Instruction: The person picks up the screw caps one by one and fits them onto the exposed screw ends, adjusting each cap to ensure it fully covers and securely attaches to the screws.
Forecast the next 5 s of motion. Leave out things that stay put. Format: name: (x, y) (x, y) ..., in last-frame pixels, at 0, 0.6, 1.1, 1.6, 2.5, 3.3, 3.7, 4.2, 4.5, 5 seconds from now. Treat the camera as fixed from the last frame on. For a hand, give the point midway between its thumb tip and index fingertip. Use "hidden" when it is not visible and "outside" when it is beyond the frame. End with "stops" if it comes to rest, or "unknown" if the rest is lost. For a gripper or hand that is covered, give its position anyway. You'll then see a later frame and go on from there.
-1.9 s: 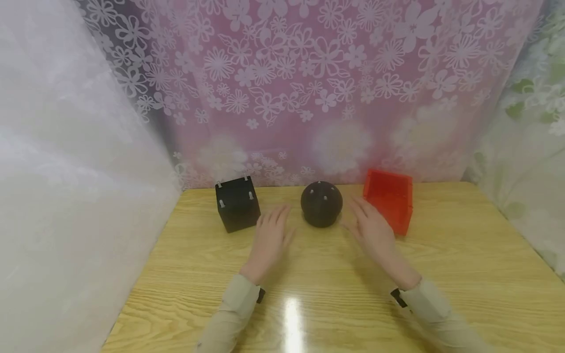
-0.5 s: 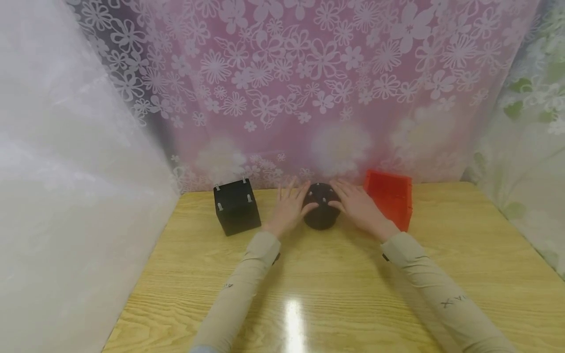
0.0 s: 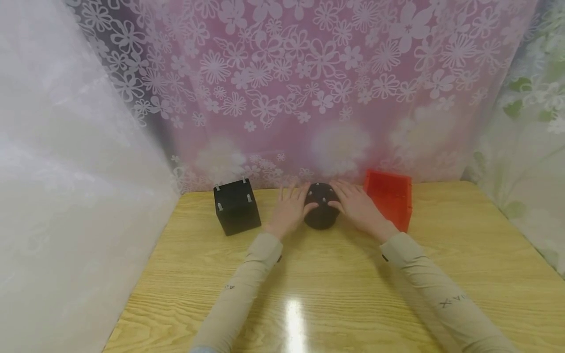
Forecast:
black round base with screws: (320, 206) (321, 208) (321, 210) (321, 211) (320, 216) (319, 218) (320, 220) (319, 223) stops
left hand: (319, 193) (319, 195) (319, 197) (319, 198) (318, 203) (317, 206) (317, 208) (317, 209) stops
right hand: (336, 194) (335, 195) (334, 198) (334, 199) (334, 203) (334, 206) (334, 208) (334, 210) stops

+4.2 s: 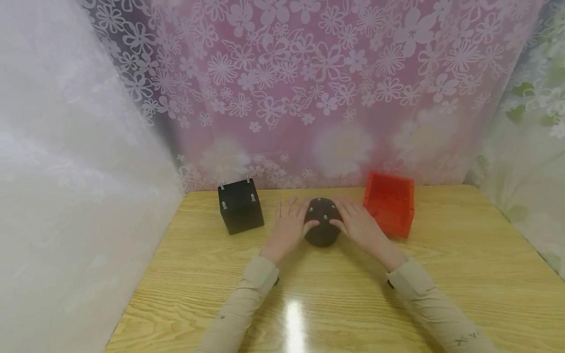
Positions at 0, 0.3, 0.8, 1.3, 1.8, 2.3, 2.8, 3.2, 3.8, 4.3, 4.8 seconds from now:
black round base with screws: (322, 223) (322, 224) (322, 226) (322, 228) (322, 230) (322, 232) (323, 234) (324, 236) stops
left hand: (320, 209) (320, 211) (320, 213) (320, 214) (320, 217) (320, 219) (321, 221) stops
right hand: (337, 210) (336, 211) (337, 214) (336, 215) (337, 217) (337, 220) (337, 222) (338, 223) (338, 226) stops

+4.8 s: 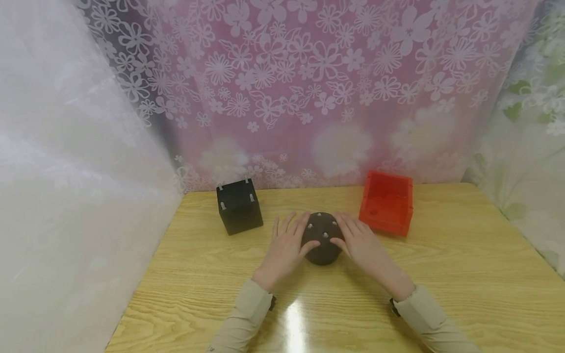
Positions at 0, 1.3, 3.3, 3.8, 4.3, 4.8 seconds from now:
small red screw cap: hidden hidden hidden (375, 197) (373, 192) (360, 192)
right hand: (338, 227) (363, 202) unknown

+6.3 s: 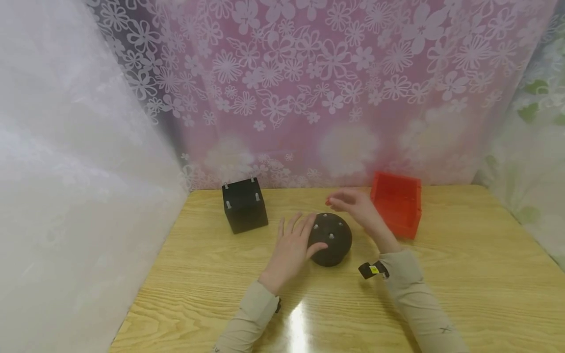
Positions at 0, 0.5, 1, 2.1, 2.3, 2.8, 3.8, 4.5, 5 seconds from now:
right hand: (334, 199) (332, 205) (332, 207) (330, 209) (331, 209) (335, 198) (374, 181) (388, 180) (391, 189)

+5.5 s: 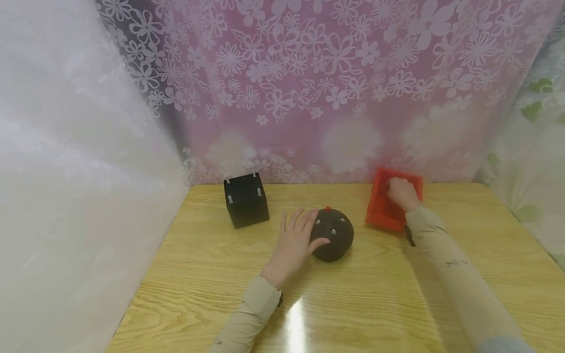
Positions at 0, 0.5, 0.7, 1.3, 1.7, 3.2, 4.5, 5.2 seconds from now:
small red screw cap: hidden hidden (386, 200) (385, 193) (389, 185) (356, 203) (346, 213) (344, 216)
right hand: (396, 191) (395, 198) (395, 197) (392, 193) (394, 185) (361, 200) (350, 211) (350, 215)

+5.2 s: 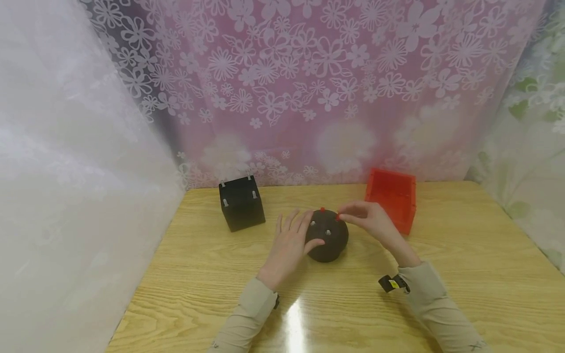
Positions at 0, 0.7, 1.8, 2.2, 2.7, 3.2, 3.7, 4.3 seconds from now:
right hand: (343, 215) (343, 215) (351, 203) (361, 197) (379, 179) (385, 170) (384, 178) (383, 188)

